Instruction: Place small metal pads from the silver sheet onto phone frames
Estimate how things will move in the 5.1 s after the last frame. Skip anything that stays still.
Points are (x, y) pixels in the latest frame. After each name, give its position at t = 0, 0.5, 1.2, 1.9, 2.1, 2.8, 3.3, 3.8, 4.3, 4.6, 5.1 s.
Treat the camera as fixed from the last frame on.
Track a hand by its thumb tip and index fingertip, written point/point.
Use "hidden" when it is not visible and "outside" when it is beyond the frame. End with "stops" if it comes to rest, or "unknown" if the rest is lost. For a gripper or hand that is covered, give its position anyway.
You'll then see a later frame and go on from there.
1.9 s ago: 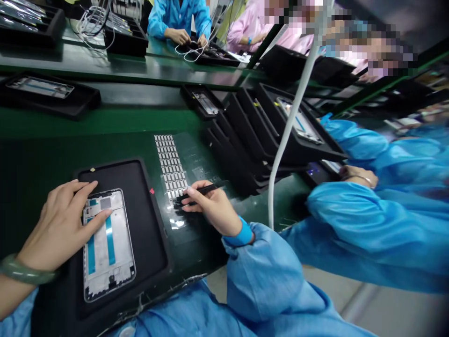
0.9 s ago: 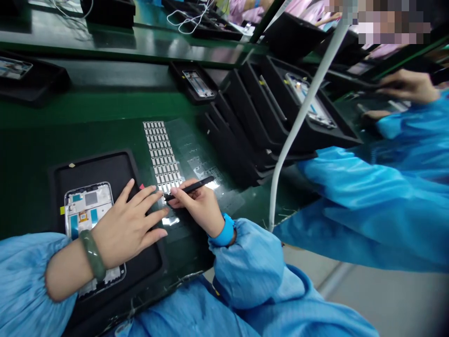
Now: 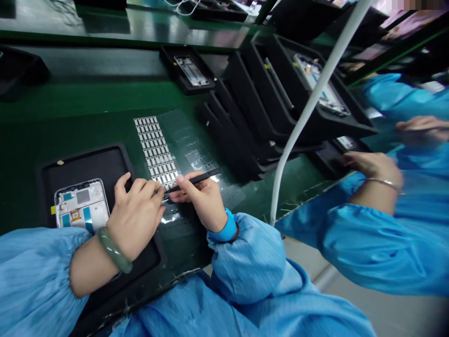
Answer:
black tweezers: (192, 181) (198, 189) (203, 172) (116, 157) (102, 158) (103, 166) (105, 166) (108, 143) (104, 163) (102, 167) (97, 171)
silver sheet of metal pads: (156, 154) (156, 154) (164, 156) (149, 143) stops
small metal pad: hidden hidden (173, 184) (81, 187) (73, 185) (79, 190) (80, 190) hidden hidden hidden hidden
left hand: (163, 203)/(165, 193) (161, 202)/(167, 202) (170, 204)/(168, 181) (80, 222)/(80, 193) (86, 225)/(83, 198) (89, 227)/(84, 203) (86, 225)/(90, 197) (90, 221)/(94, 195) stops
right hand: (176, 175)/(183, 181) (178, 186)/(183, 190) (186, 167)/(184, 166) (87, 167)/(96, 162) (72, 168)/(86, 165) (73, 177)/(87, 175) (75, 178)/(88, 176) (72, 152)/(88, 149) (81, 176)/(85, 170) (83, 178)/(85, 174) (82, 181)/(78, 178)

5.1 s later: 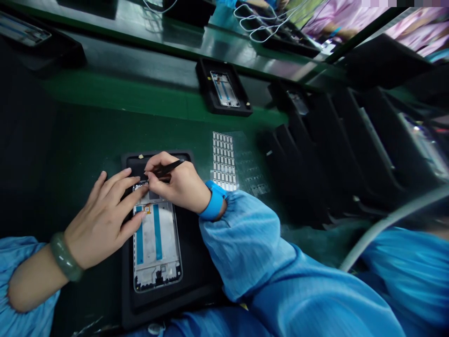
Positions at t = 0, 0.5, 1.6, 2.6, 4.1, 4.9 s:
black tweezers: (165, 170) (171, 165) (156, 163) (193, 141) hidden (203, 336)
black tray with phone frame: (224, 88) (224, 88) (224, 88) (224, 88) (189, 82) (165, 251)
left hand: (141, 211)/(147, 187) (142, 212)/(149, 187) (141, 210)/(148, 185) (140, 209)/(147, 187) (120, 189)/(121, 168) (119, 187)/(131, 165)
right hand: (149, 175)/(147, 172) (150, 171)/(153, 169) (141, 172)/(142, 167) (177, 141)/(174, 143) (197, 107)/(195, 103) (200, 318)/(191, 293)

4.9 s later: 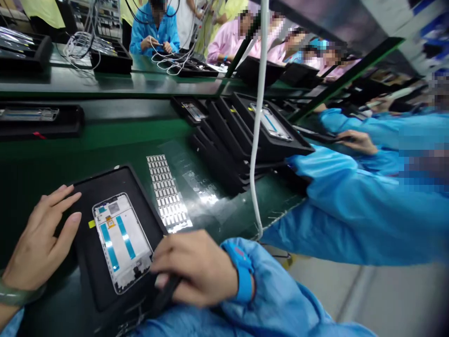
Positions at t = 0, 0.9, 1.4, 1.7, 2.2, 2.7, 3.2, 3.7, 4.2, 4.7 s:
black tweezers: (166, 294) (198, 207) (204, 192) (205, 194) (203, 195) (204, 200) (245, 184) (210, 184) (203, 187) (203, 183)
silver sheet of metal pads: (167, 194) (175, 180) (172, 193) (176, 194) (178, 196) (180, 196) (175, 185) (164, 173) (160, 173) (160, 173)
black tray with phone frame: (118, 242) (118, 232) stops
left hand: (79, 215)/(84, 193) (178, 211)/(181, 204) (182, 196)/(179, 202) (183, 197)/(180, 204) (183, 196)/(182, 203) (184, 197)/(182, 215) (185, 196)/(185, 184) (177, 207)/(178, 191) stops
right hand: (160, 283)/(153, 270) (187, 212)/(184, 202) (185, 194)/(185, 198) (188, 194)/(189, 201) (187, 194)/(188, 204) (191, 202)/(182, 202) (237, 176)/(215, 173) (195, 183)/(198, 183) (189, 185)/(192, 188) (192, 181)/(194, 181)

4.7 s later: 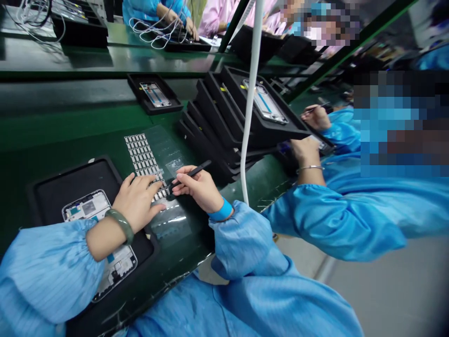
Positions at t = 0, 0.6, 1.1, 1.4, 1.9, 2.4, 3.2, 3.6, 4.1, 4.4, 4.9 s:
black tweezers: (188, 175) (188, 201) (189, 198) (196, 187) (157, 182) (150, 188) (63, 236) (73, 228) (93, 214) (92, 203) (85, 205)
small metal pad: hidden hidden hidden (165, 188) (119, 206) (76, 213) (10, 303) (29, 278) (55, 249) (54, 237) (51, 236)
left hand: (162, 203)/(162, 183) (160, 205)/(160, 191) (159, 204)/(160, 191) (160, 202)/(161, 188) (117, 207)/(120, 208) (72, 218)/(77, 220) (18, 284)/(47, 238) outside (51, 244)/(57, 245) (49, 241)/(49, 232) (60, 241)/(59, 230)
right hand: (176, 174)/(179, 172) (175, 202)/(170, 193) (175, 198)/(171, 192) (178, 186)/(178, 182) (134, 189)/(139, 179) (119, 201)/(123, 191) (36, 246)/(33, 234) (45, 237)/(49, 223) (58, 236)/(66, 220) (63, 220)/(68, 201) (51, 226)/(73, 211)

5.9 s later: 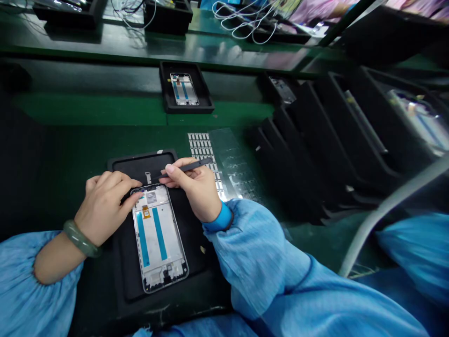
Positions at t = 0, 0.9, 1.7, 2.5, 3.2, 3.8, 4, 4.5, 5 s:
black tweezers: (184, 168) (165, 175) (164, 183) (165, 184) (167, 162) (162, 169) stops
small metal pad: (148, 177) (141, 189) (138, 191) (136, 206) (137, 183) (139, 189) stops
left hand: (141, 192)/(140, 186) (137, 218)/(144, 215) (137, 218)/(144, 214) (135, 210)/(137, 207) (139, 215)/(132, 184) (139, 216)/(136, 201) (139, 216)/(137, 201) (139, 217)/(140, 201) (139, 214)/(143, 197)
right hand: (165, 165)/(170, 168) (148, 186)/(152, 178) (151, 190)/(152, 182) (145, 197)/(153, 185) (146, 166)/(157, 166) (144, 179)/(153, 174) stops

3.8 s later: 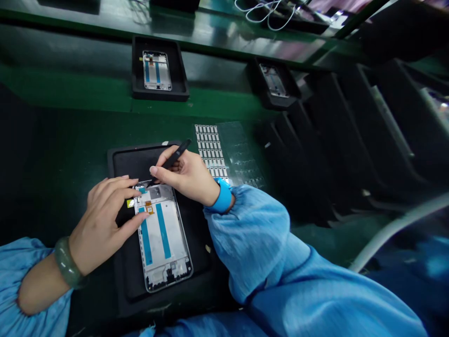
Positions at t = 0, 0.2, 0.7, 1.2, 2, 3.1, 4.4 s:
black tweezers: (170, 162) (170, 162) (171, 163) (170, 165) (174, 160) (177, 161) (161, 172)
left hand: (143, 212)/(140, 195) (143, 211)/(141, 196) (143, 212)/(143, 195) (142, 209)/(147, 191) stops
right hand: (149, 173)/(159, 168) (149, 172)/(159, 168) (150, 171)/(159, 168) (148, 174)/(157, 170) (151, 170)/(159, 163) (153, 170)/(159, 162) (149, 176)/(148, 176)

